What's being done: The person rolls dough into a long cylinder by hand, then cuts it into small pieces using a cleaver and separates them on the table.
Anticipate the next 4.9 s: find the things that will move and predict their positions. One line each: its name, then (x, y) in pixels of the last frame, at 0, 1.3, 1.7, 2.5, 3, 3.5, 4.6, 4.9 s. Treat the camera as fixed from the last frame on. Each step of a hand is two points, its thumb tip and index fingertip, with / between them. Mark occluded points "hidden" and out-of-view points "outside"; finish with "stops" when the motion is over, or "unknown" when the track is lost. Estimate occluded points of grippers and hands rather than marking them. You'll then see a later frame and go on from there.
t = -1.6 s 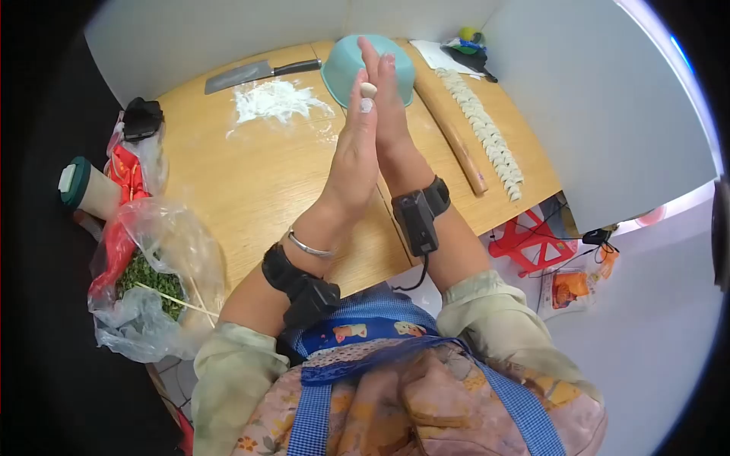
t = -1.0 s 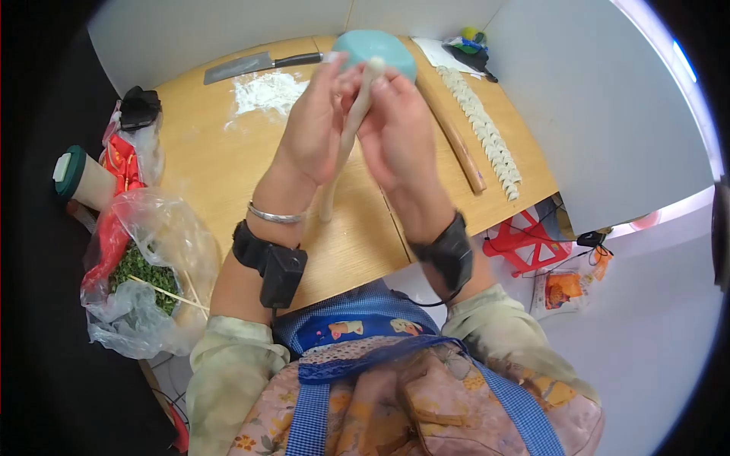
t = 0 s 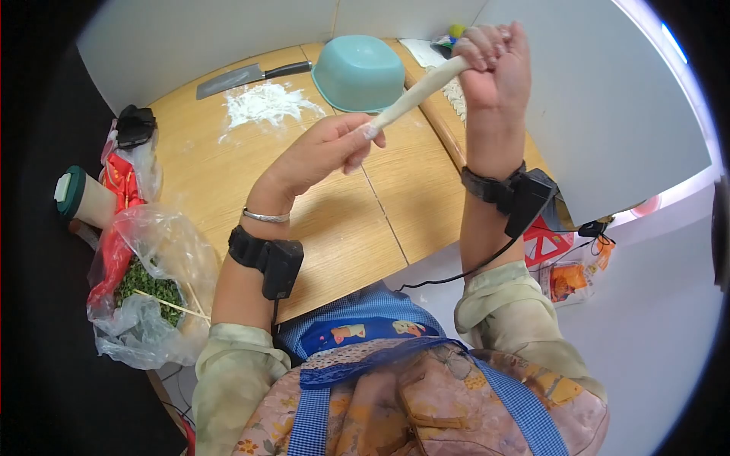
white dough rope: (401, 106) (334, 121) (355, 113) (326, 118) (365, 112) (382, 129) (315, 187) (292, 191)
left hand: (378, 121)/(380, 148) (312, 82)/(343, 85) (338, 89)/(371, 65) (293, 75)/(291, 65) (373, 105)/(385, 115) (381, 109)/(388, 140) (259, 193)/(263, 176) (267, 158)/(257, 138)
right hand: (514, 16)/(505, 34) (331, 134)/(329, 141) (380, 56)/(352, 41) (326, 124)/(305, 101) (422, 56)/(402, 56) (417, 43)/(405, 63) (374, 137)/(370, 142) (289, 161)/(297, 140)

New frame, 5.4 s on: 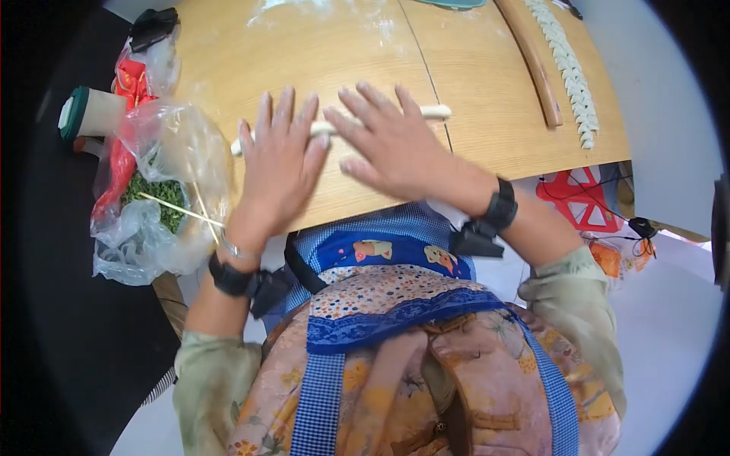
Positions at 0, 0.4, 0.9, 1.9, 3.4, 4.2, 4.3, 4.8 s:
white dough rope: (328, 128) (339, 120) (341, 111) (364, 158) (372, 116) (367, 137) (363, 133) (359, 105)
left hand: (322, 138)/(310, 97) (322, 108)/(318, 70) (271, 134)/(275, 101) (331, 184)/(329, 135) (376, 122)/(371, 78) (367, 150)/(377, 102) (341, 148)/(350, 97) (277, 104)/(275, 102)
right hand: (346, 168)/(332, 114) (344, 130)/(336, 80) (415, 106)/(416, 90) (396, 179)/(382, 127) (438, 114)/(439, 101) (434, 126)/(435, 112) (434, 127)/(435, 115) (452, 88)/(453, 82)

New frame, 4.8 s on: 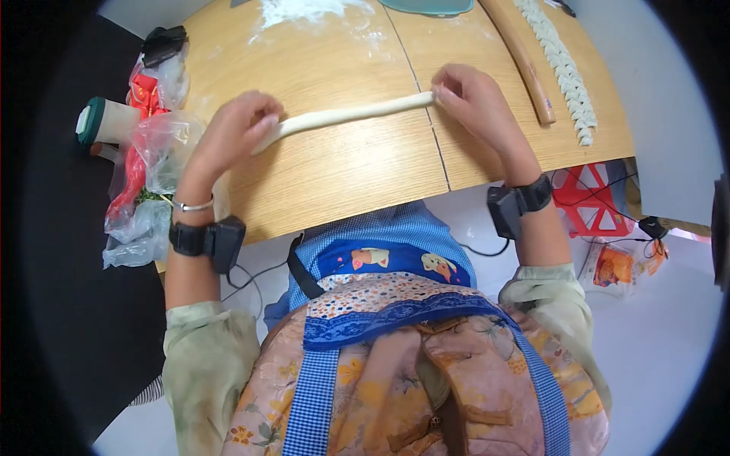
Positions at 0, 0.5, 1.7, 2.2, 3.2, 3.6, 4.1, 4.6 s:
white dough rope: (348, 113) (350, 142) (332, 110) (338, 117) (360, 116) (363, 110) (355, 139) (349, 140)
left hand: (274, 115)/(273, 113) (344, 167)/(341, 120) (293, 85)/(287, 63) (297, 133)/(299, 95) (358, 91)/(347, 57) (357, 98)/(345, 65) (348, 175)/(349, 124) (310, 164)/(317, 129)
right hand: (436, 91)/(438, 85) (373, 171)/(357, 121) (349, 88)/(351, 55) (368, 129)/(358, 90) (376, 113)/(372, 70) (380, 123)/(377, 77) (405, 177)/(396, 126) (426, 149)/(424, 133)

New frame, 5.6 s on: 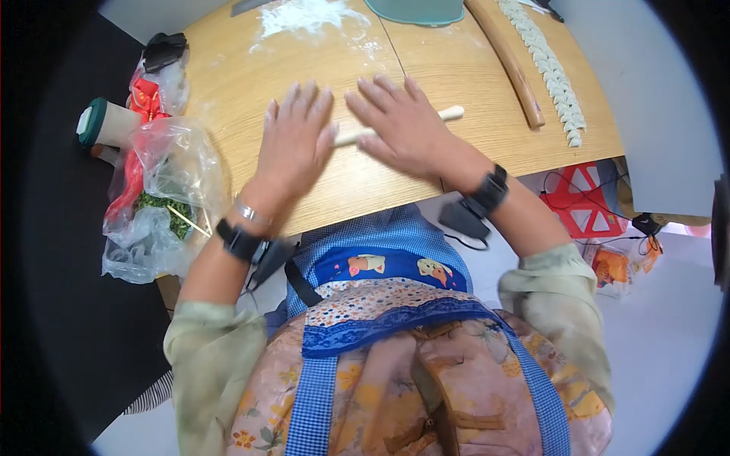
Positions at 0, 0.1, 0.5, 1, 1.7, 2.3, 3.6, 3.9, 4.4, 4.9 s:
white dough rope: (354, 137) (358, 163) (351, 96) (317, 63) (304, 120) (296, 121) (314, 115) stops
clear plastic bag of chopped greens: (163, 203) (163, 203) (163, 203) (163, 203) (163, 203) (163, 203) (159, 218) (164, 189) (155, 209) (149, 216)
pair of wooden chopsticks: (190, 222) (190, 222) (190, 222) (190, 222) hidden hidden (151, 194) (162, 146) (155, 184) (155, 184)
left hand: (332, 129)/(326, 91) (336, 189)/(337, 143) (315, 101)/(310, 72) (211, 90)/(218, 81) (277, 113)/(269, 84) (260, 104)/(257, 95) (154, 196)/(152, 192) (159, 149)/(159, 146) (151, 201)/(145, 190) (123, 232)/(115, 224)
right hand: (361, 136)/(354, 92) (379, 186)/(360, 140) (363, 98)/(363, 65) (405, 58)/(405, 58) (317, 121)/(312, 87) (314, 121)/(311, 92) (320, 115)/(315, 88) stops

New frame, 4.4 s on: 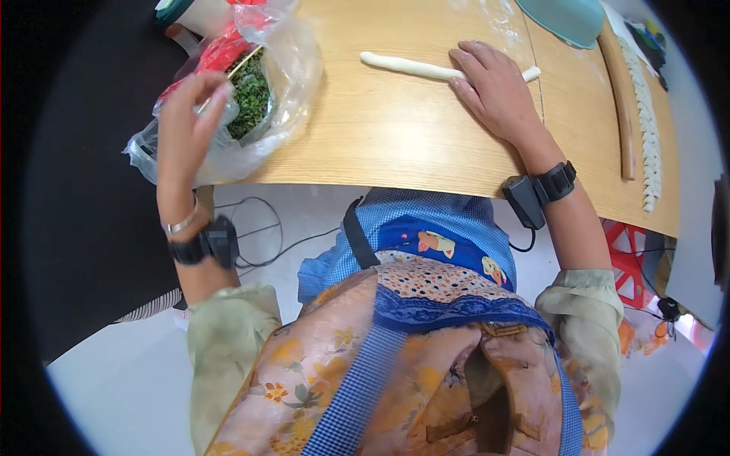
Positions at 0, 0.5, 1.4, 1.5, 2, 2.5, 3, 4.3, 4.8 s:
white dough rope: (446, 74) (450, 74) (452, 78) (453, 77) (448, 127) (443, 97) (446, 101) (446, 99) (456, 79)
clear plastic bag of chopped greens: (237, 103) (222, 110) (247, 85) (247, 85) (247, 85) (247, 85) (205, 95) (209, 81) (209, 81)
left hand: (229, 96)/(224, 82) (179, 121)/(172, 110) (371, 77)/(375, 61) (386, 60)/(393, 45) (416, 135)/(432, 97) (416, 84)/(418, 51) (245, 66)/(194, 33) (379, 71)/(387, 53) (373, 76)/(379, 61)
right hand: (454, 78)/(457, 53) (456, 78)/(459, 55) (522, 87)/(525, 83) (511, 61)/(513, 49) (469, 166)/(468, 116) (468, 137)/(469, 88) (470, 138)/(472, 95) (509, 120)/(511, 97) (527, 96)/(530, 83)

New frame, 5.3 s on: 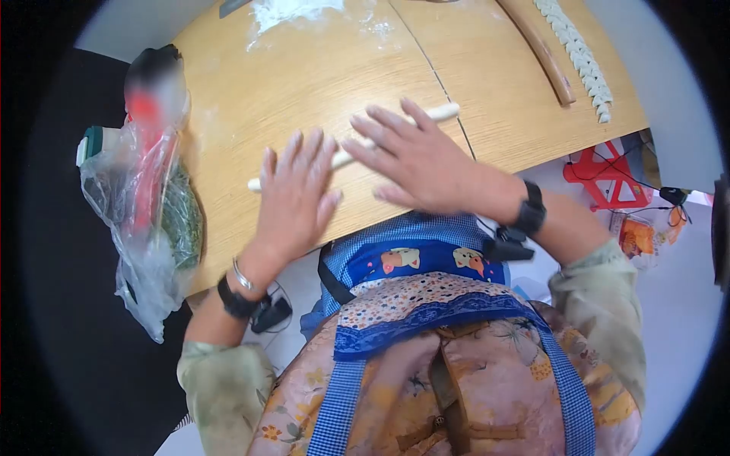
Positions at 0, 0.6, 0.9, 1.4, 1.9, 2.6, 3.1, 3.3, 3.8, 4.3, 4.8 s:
white dough rope: (346, 155) (341, 141) (338, 113) (348, 110) (355, 103) (346, 92) (356, 123) (355, 105) (345, 115) (352, 143) (343, 116)
left hand: (336, 188)/(332, 143) (322, 155)/(315, 114) (319, 113)/(305, 79) (253, 141)/(253, 137) (305, 79)/(294, 57) (299, 73)/(284, 50) (325, 122)/(314, 84) (291, 127)/(289, 98) (245, 140)/(245, 143) (290, 163)/(280, 122) (251, 161)/(247, 150)
right hand: (374, 188)/(348, 140) (377, 175)/(355, 127) (356, 139)/(338, 96) (443, 86)/(441, 84) (380, 64)/(377, 36) (378, 87)/(372, 49) (393, 125)/(377, 80) (416, 111)/(409, 88) (443, 72)/(454, 70) (407, 139)/(392, 92) (439, 112)/(443, 100)

